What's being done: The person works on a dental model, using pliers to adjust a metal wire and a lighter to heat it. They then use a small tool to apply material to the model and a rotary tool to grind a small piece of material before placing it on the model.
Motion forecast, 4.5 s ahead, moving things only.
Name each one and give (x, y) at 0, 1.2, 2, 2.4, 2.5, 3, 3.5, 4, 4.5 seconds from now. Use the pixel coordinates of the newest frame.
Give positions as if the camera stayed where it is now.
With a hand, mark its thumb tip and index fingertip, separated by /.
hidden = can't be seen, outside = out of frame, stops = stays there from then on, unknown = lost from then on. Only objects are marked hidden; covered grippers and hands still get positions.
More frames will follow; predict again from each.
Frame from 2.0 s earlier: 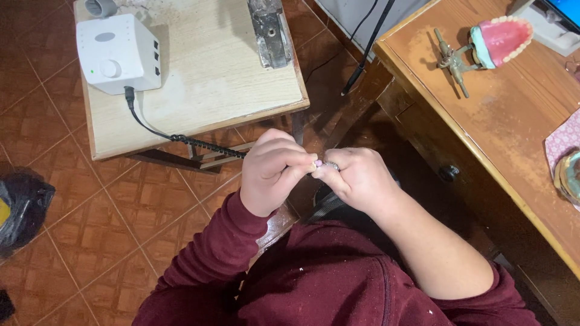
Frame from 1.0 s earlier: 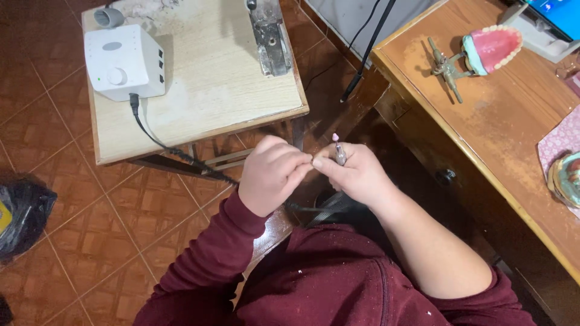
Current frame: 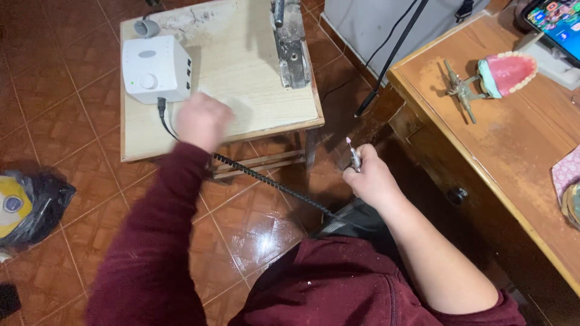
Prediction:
dark rotary handpiece with pink bur: (358, 167) (293, 133) (218, 100) stops
left hand: (229, 111)/(229, 115) (287, 161)/(288, 163) (388, 217)/(387, 213) (535, 320)/(529, 308) (558, 325)/(551, 314) (567, 281)/(573, 270) (565, 232)/outside (558, 228)/outside (559, 230)/outside
right hand: (344, 171)/(352, 163) (316, 142)/(327, 117) (443, 248)/(446, 228) outside outside outside outside outside outside

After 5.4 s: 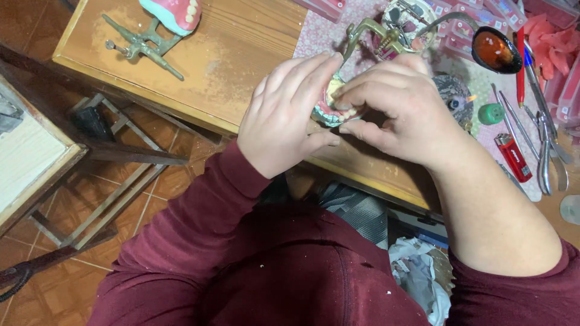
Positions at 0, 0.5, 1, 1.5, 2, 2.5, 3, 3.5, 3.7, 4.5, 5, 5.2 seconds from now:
lower denture model on brass articulator frame: (336, 98) (336, 97) (334, 96) (335, 96) (336, 95) (343, 94) (343, 112) (336, 129) (345, 133) (324, 85) (317, 65) (317, 65)
upper denture model on brass hinge arm: (173, 10) (173, 10) (173, 10) (173, 10) (173, 10) (173, 10) (173, 10) (199, 1) (203, 2) (189, 42) (315, 204) (359, 225)
left hand: (334, 143)/(336, 58) (333, 142)/(334, 57) (333, 143)/(335, 56) (334, 143)/(337, 52) (335, 142)/(337, 51) (337, 134)/(321, 46) (343, 161)/(319, 83) (194, 43)/outside (196, 30)/(197, 11) (184, 44)/(171, 14) (318, 177)/(300, 185) (359, 197)/(321, 223)
right hand: (345, 129)/(347, 107) (345, 125)/(342, 114) (346, 127)/(348, 113) (346, 125)/(346, 108) (346, 125)/(352, 112) (355, 125)/(357, 95) (378, 93)/(369, 93) (373, 109)/(370, 109) (378, 107)/(371, 104) (358, 59)/(352, 60) (379, 124)/(433, 73) (407, 157)/(441, 123)

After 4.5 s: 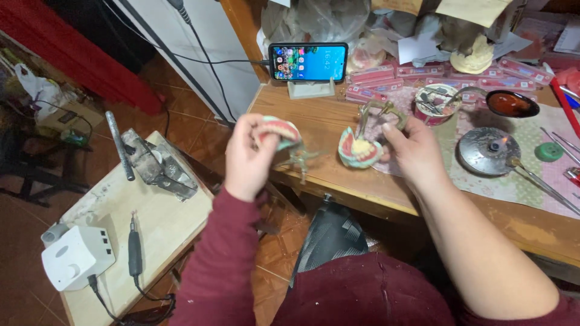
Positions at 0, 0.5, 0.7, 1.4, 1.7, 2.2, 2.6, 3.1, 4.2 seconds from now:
lower denture model on brass articulator frame: (362, 147) (355, 135) stops
upper denture model on brass hinge arm: (277, 134) (339, 206) (368, 214) (493, 196) (506, 175) (451, 192) (452, 180) (456, 172) (477, 156)
slim metal wax spatula: (549, 188) (549, 188) (549, 188) (547, 188) outside (567, 161) (560, 161) (555, 160) (551, 159)
left hand: (275, 136)/(269, 123) (349, 193)/(331, 186) (375, 202)/(339, 198) (422, 200)/(440, 173) (435, 179)/(450, 158) (421, 195)/(438, 184) (425, 186)/(439, 167) (445, 206)/(414, 163) (454, 197)/(437, 172)
right hand: (385, 126)/(382, 127) (406, 166)/(437, 127) (433, 188)/(452, 159) (554, 199)/(562, 198) (566, 198)/(562, 185) (562, 155)/(546, 148) (575, 157)/(552, 151) (572, 154)/(547, 149) (571, 155)/(546, 149)

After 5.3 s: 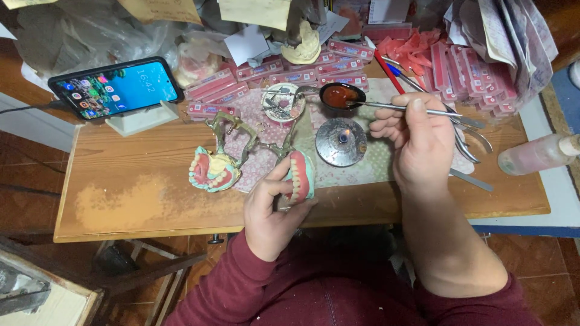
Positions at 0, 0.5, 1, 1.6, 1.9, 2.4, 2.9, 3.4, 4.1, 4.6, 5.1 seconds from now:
slim metal wax spatula: (406, 108) (399, 130) (399, 141) (369, 189) (371, 188) (397, 136) (395, 136) (398, 135) (397, 136) (397, 136) (384, 187)
right hand: (417, 100)/(400, 102) (412, 122)/(397, 124) (409, 132)/(392, 141) (381, 184)/(365, 187) (384, 185)/(368, 187) (406, 125)/(385, 131) (405, 124)/(384, 130) (408, 122)/(387, 129) (408, 124)/(386, 130) (410, 124)/(387, 129) (383, 176)/(366, 184)

